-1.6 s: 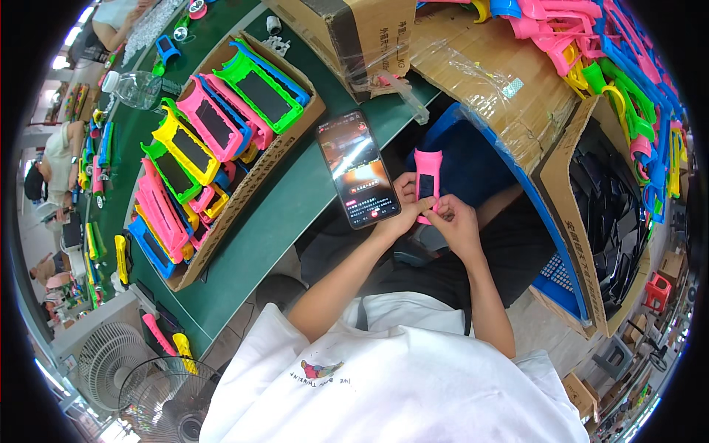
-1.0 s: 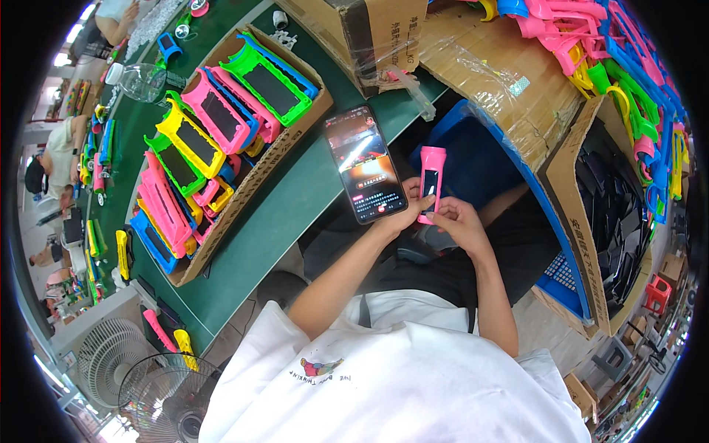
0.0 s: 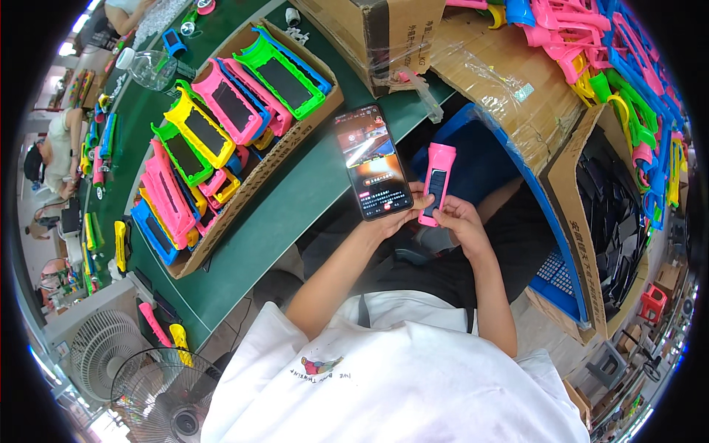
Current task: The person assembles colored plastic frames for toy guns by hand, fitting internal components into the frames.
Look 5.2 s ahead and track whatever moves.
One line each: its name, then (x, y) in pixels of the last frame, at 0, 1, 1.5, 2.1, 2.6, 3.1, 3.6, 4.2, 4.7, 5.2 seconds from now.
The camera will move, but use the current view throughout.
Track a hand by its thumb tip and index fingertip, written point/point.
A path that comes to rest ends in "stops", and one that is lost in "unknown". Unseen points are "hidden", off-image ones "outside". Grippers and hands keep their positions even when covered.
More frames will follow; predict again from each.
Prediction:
pink plastic frame with black panel: (436, 184) (149, 144) (219, 114) (206, 132) stops
left hand: (430, 197)/(432, 192) (179, 169)/(157, 159) (252, 111)/(224, 101) (142, 367)/(188, 179) outside/(262, 194) outside/(234, 340) unknown
right hand: (434, 212)/(430, 206) (451, 194)/(448, 208) (448, 196)/(445, 213) (441, 196)/(441, 217) stops

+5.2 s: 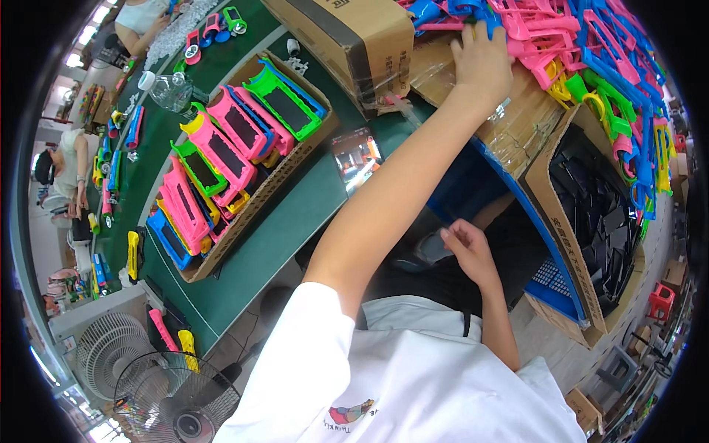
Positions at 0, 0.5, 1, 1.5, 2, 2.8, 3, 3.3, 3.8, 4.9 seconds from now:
blue plastic frame: (476, 13) (476, 13) (496, 1) (492, 278) (442, 258) (412, 225) (407, 221) (406, 220) (408, 215) (413, 219)
black rectangular panel: hidden hidden hidden hidden hidden (434, 222) (429, 219) (426, 215) (416, 223) (412, 225)
left hand: (506, 53)/(498, 29) (490, 54)/(470, 30) outside (523, 259)/(535, 248) (445, 273)/(452, 252) (413, 214)/(424, 218) (404, 208)/(416, 210) (400, 209)/(411, 208) (402, 204)/(413, 199) (411, 213)/(411, 205)
right hand: (444, 233)/(449, 243) (568, 231)/(579, 223) (578, 198)/(579, 186) (570, 189)/(570, 172) (577, 188)/(579, 167) (436, 223)/(431, 225) (432, 223)/(426, 225) (427, 220)/(423, 220) (418, 226)/(418, 219) (412, 232)/(418, 211)

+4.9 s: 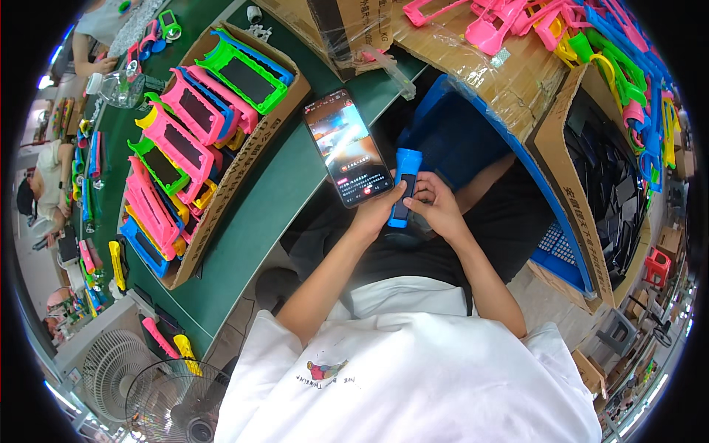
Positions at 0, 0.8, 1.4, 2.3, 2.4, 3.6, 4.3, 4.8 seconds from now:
blue plastic frame: (404, 188) (415, 195) (400, 180) (399, 180) (398, 180) (139, 241) (143, 245) (143, 245)
pink plastic frame: (495, 24) (495, 24) (495, 24) (495, 24) (495, 24) (495, 24) (495, 24) (523, 3)
left hand: (403, 183)/(402, 173) (413, 191)/(421, 184) (396, 181)/(391, 170) (401, 185)/(394, 178) (401, 185)/(395, 178) (145, 244)/(136, 242) (473, 100)/(466, 63) (509, 21)/outside
right hand: (405, 203)/(410, 180) (412, 183)/(422, 176) (402, 198)/(405, 192) (396, 210)/(407, 208) (396, 210)/(407, 208) (401, 217)/(404, 211) (598, 170)/(608, 156) (579, 151)/(588, 143)

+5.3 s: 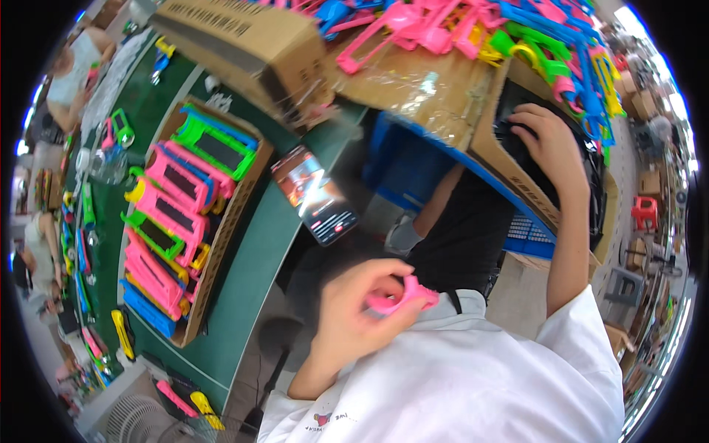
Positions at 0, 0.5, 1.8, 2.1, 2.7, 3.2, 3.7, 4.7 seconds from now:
pink plastic frame: (401, 297) (416, 265) (384, 241) (378, 240) (374, 238) (375, 239) (379, 240) (383, 288)
black rectangular panel: hidden hidden (402, 229) (402, 226) (400, 225) (400, 225) (403, 225) (380, 235)
left hand: (415, 301)/(404, 269) (418, 262)/(423, 247) (404, 244)/(394, 220) (396, 238)/(385, 218) (396, 238)/(382, 220) (397, 237)/(382, 220) (395, 238)/(388, 221) (388, 247)/(389, 252)
right hand: (521, 133)/(517, 120) (525, 128)/(517, 112) (415, 221)/(415, 212) (415, 218)/(416, 208) (417, 213)/(417, 208) (417, 212)/(410, 209) (422, 212)/(408, 208) (381, 236)/(377, 214)

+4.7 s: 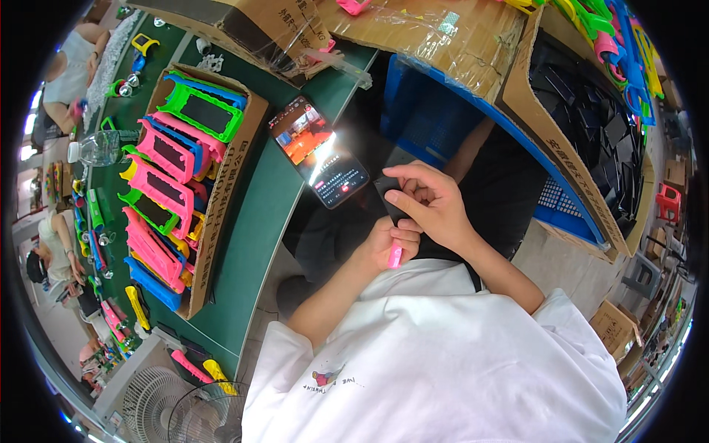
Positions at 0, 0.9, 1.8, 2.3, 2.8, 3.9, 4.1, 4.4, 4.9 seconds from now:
pink plastic frame: (395, 255) (400, 247) (382, 180) (398, 173) (399, 168) (402, 163) (399, 169) (414, 179) (404, 164)
black rectangular panel: (391, 197) (396, 196) (422, 186) (417, 172) (405, 178) (403, 172) (398, 178) (409, 193) (404, 176)
left hand: (403, 209)/(403, 214) (404, 207)/(412, 210) (381, 171)/(391, 169) (395, 168)/(402, 160) (399, 171)/(398, 157) (401, 174)/(398, 162) (393, 170)/(393, 158) (406, 176)/(413, 166) (403, 176)/(399, 162)
right hand: (393, 198)/(388, 172) (389, 195)/(389, 174) (423, 189)/(422, 187) (416, 176)/(413, 172) (406, 180)/(408, 177) (408, 169)/(411, 156) (404, 179)/(402, 160) (405, 170)/(413, 161) (411, 166)/(411, 158)

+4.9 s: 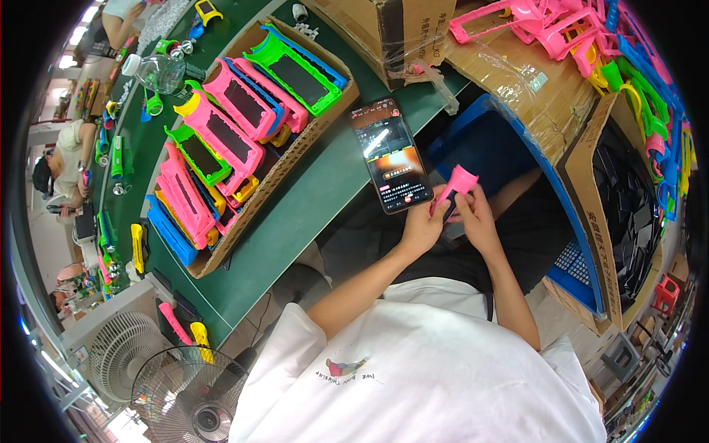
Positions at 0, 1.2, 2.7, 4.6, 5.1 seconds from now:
pink plastic frame: (452, 192) (362, 256) hidden (187, 183) (187, 183)
black rectangular panel: (449, 203) hidden hidden (190, 189) (190, 189)
pink plastic frame: (489, 20) (489, 20) (489, 20) (521, 110) (233, 430)
left hand: (447, 202)/(447, 188) (368, 284)/(344, 263) outside (505, 108)/(476, 62) unknown
right hand: (458, 196)/(459, 189) (474, 197)/(460, 195) (444, 226)/(445, 218) (604, 169)/(611, 162) (615, 175)/(620, 168)

